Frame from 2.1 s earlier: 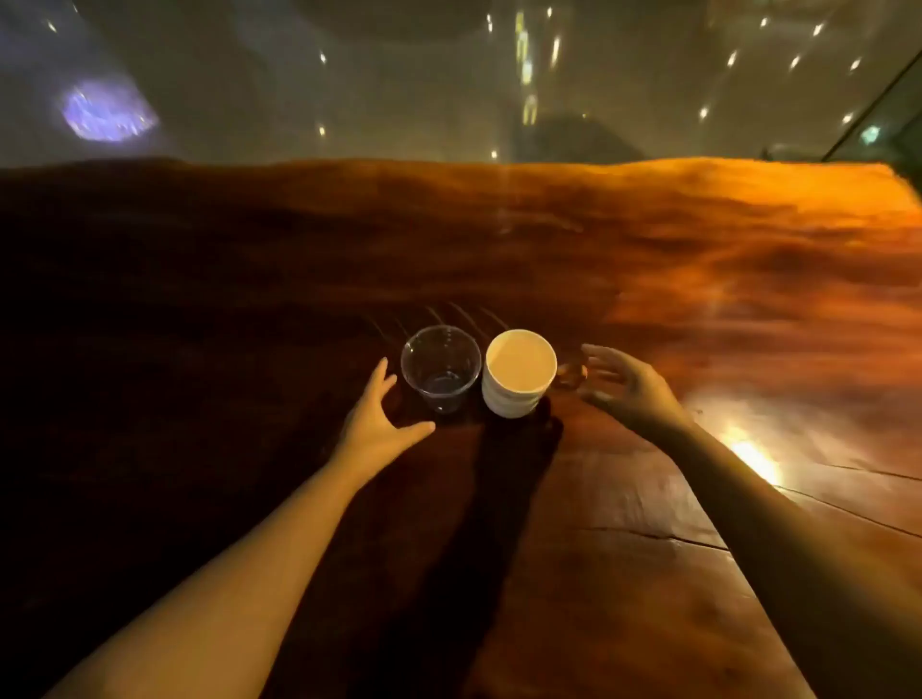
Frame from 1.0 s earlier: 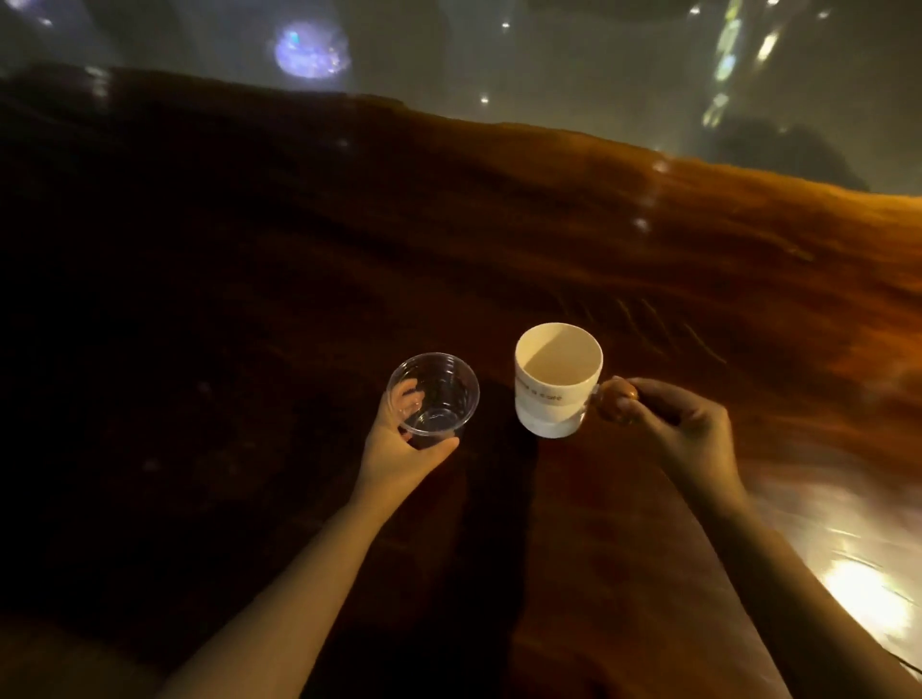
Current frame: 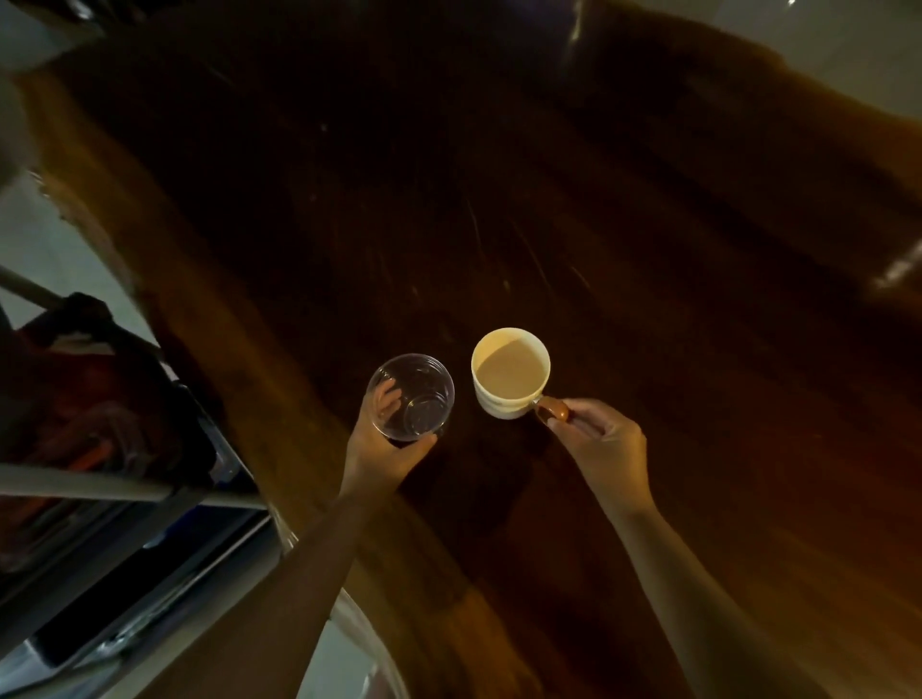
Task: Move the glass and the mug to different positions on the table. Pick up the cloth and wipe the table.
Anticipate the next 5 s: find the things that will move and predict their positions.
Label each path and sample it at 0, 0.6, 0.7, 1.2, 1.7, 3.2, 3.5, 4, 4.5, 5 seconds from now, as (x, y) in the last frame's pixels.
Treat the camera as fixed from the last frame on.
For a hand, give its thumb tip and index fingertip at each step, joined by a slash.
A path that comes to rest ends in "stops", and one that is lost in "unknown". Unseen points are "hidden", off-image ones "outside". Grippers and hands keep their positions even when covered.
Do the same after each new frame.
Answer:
left hand: (435, 440)/(393, 378) (305, 536)/(226, 460) (177, 572)/(88, 489) outside outside outside outside (883, 455)/(882, 398) (889, 460)/(878, 400) (890, 458)/(887, 397)
right hand: (551, 421)/(551, 402) (433, 496)/(445, 436) (303, 513)/(310, 443) outside outside outside outside outside outside outside

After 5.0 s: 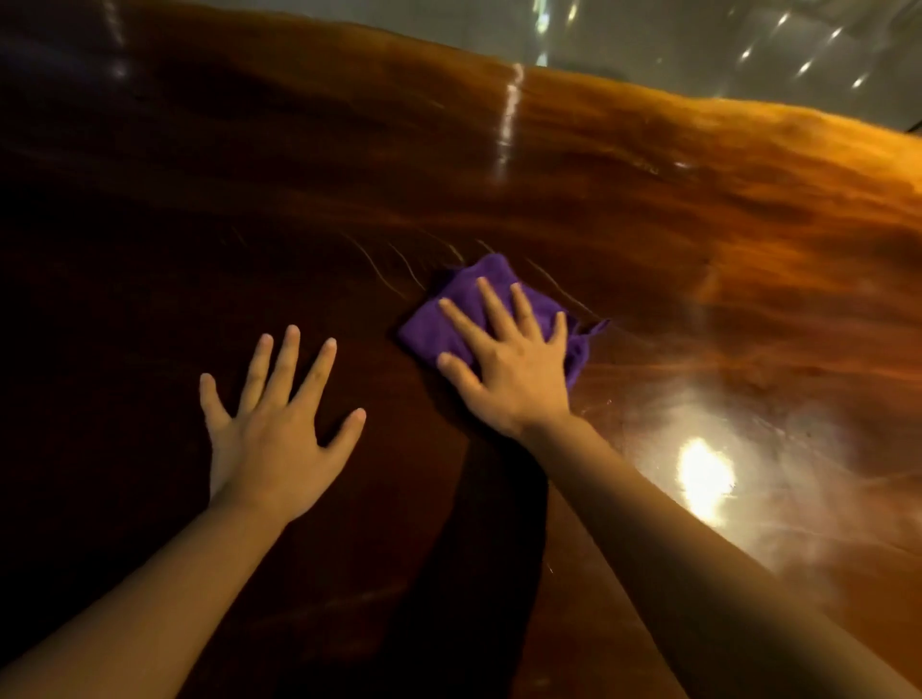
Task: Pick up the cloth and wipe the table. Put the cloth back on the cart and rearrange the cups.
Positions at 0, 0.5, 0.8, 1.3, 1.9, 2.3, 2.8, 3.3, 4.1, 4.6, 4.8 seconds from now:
purple cloth: (494, 326) (492, 644) (500, 682) outside outside hidden hidden hidden hidden hidden hidden
left hand: (360, 409)/(326, 338) (358, 408)/(326, 340) (414, 506)/(385, 411) outside outside unknown
right hand: (439, 352)/(446, 297) outside/(419, 630) outside/(459, 644) outside outside unknown

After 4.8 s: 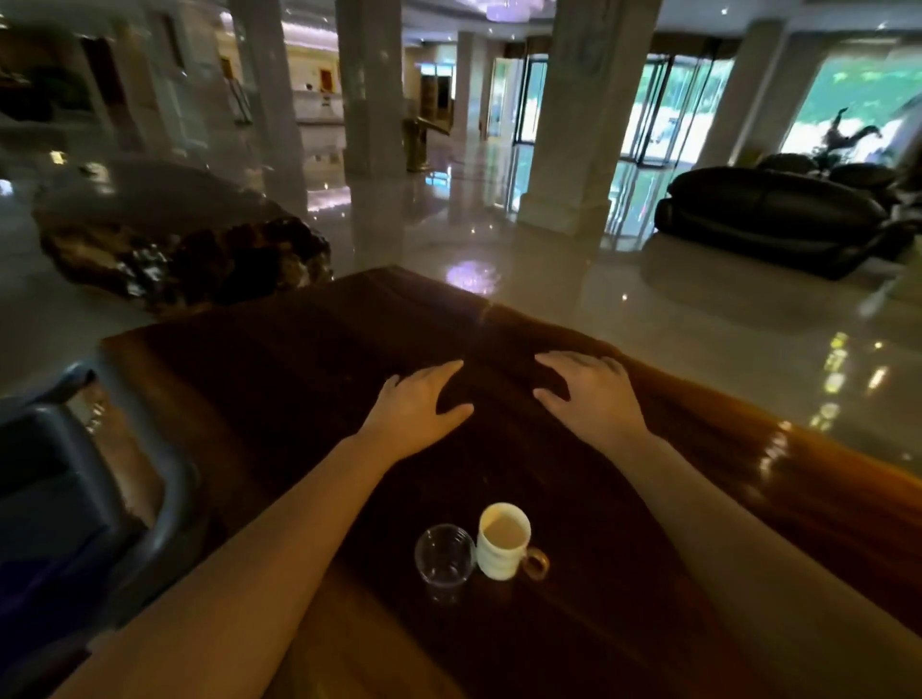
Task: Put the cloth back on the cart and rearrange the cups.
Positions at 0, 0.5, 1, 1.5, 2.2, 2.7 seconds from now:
clear plastic cup: (445, 562) (445, 562) (451, 558) (495, 551) (830, 580) (887, 608)
white mug with brown handle: (503, 542) (503, 542) (501, 541) (548, 553) (914, 624) outside
left hand: (470, 404)/(457, 354) (464, 579)/(434, 497) (466, 590)/(426, 518) (513, 584)/(484, 526) (851, 622)/(816, 553) (909, 647)/(874, 577)
right hand: (536, 386)/(538, 350) (541, 544)/(548, 508) (532, 560)/(530, 557) (588, 576)/(584, 567) outside outside

